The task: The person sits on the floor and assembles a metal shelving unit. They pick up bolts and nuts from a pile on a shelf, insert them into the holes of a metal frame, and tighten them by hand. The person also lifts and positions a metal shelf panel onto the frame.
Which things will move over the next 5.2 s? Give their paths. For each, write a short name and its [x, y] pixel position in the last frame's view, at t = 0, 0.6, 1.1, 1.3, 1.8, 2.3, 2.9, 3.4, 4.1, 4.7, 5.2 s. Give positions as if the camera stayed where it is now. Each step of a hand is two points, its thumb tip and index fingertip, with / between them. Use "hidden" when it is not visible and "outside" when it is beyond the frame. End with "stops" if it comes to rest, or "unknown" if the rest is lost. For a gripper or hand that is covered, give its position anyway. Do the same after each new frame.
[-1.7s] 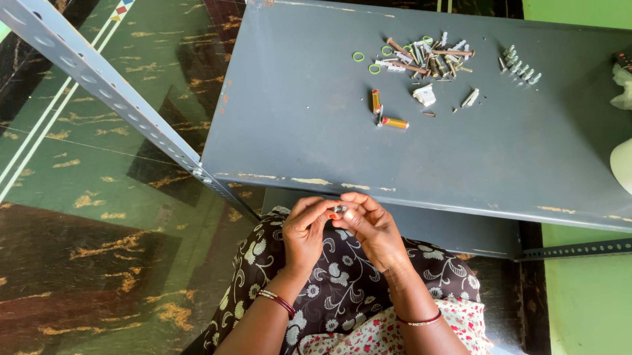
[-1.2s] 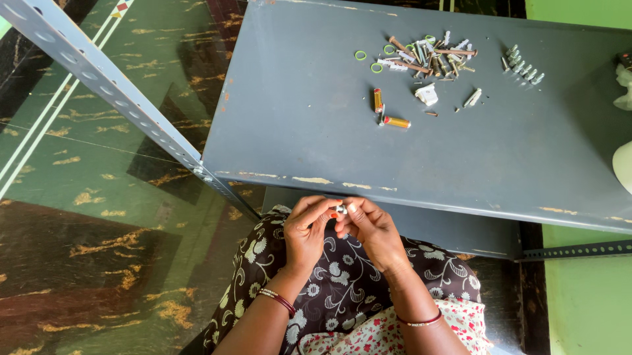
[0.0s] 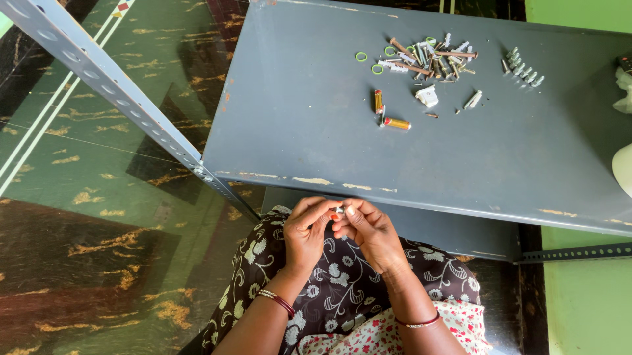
short silver bolt: [337, 210] [337, 209] [336, 209] [337, 209] [336, 209] [334, 206] [326, 206] [320, 206] [116, 176] hidden hidden
small silver nut: [342, 210] [342, 209] [342, 210] [342, 209] [344, 211] [341, 210] [342, 211] [343, 211] [337, 208] [249, 165] [244, 165]
left hand: [330, 208]/[336, 200] [330, 209]/[336, 200] [330, 208]/[336, 200] [330, 208]/[335, 200] [330, 208]/[335, 199] [332, 206]/[333, 197] [328, 204]/[330, 217] [309, 198]/[325, 215] [115, 176]/[110, 165] [174, 174]/[178, 176] [166, 188]/[168, 186]
right hand: [351, 209]/[341, 205] [348, 213]/[343, 205] [350, 212]/[344, 205] [352, 210]/[343, 202] [345, 216]/[343, 208] [345, 215]/[343, 207] [342, 218]/[337, 211] [345, 216]/[342, 203] [341, 215]/[338, 203] [251, 171]/[246, 160] [246, 170]/[245, 159]

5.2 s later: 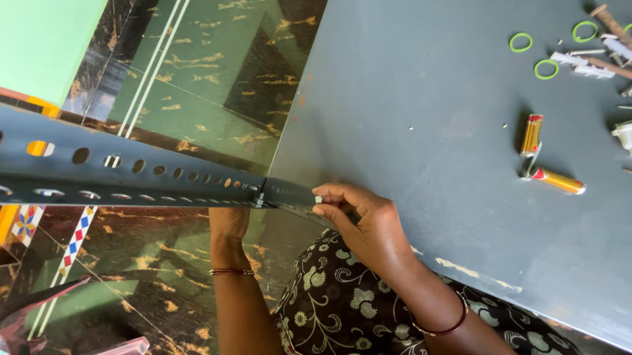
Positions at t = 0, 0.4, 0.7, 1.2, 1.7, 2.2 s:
small silver nut: [318, 199] [314, 200] [308, 203] [272, 193] [263, 190] hidden
left hand: [234, 182]/[237, 179] [237, 187]/[243, 181] [235, 181]/[233, 179] [267, 186]/[266, 183] [268, 186]/[266, 186] [270, 183]/[268, 179]
right hand: [320, 209]/[320, 190] [316, 210]/[314, 192] [310, 210]/[310, 193] [276, 197]/[275, 186] [268, 195]/[276, 191] [268, 196]/[275, 190]

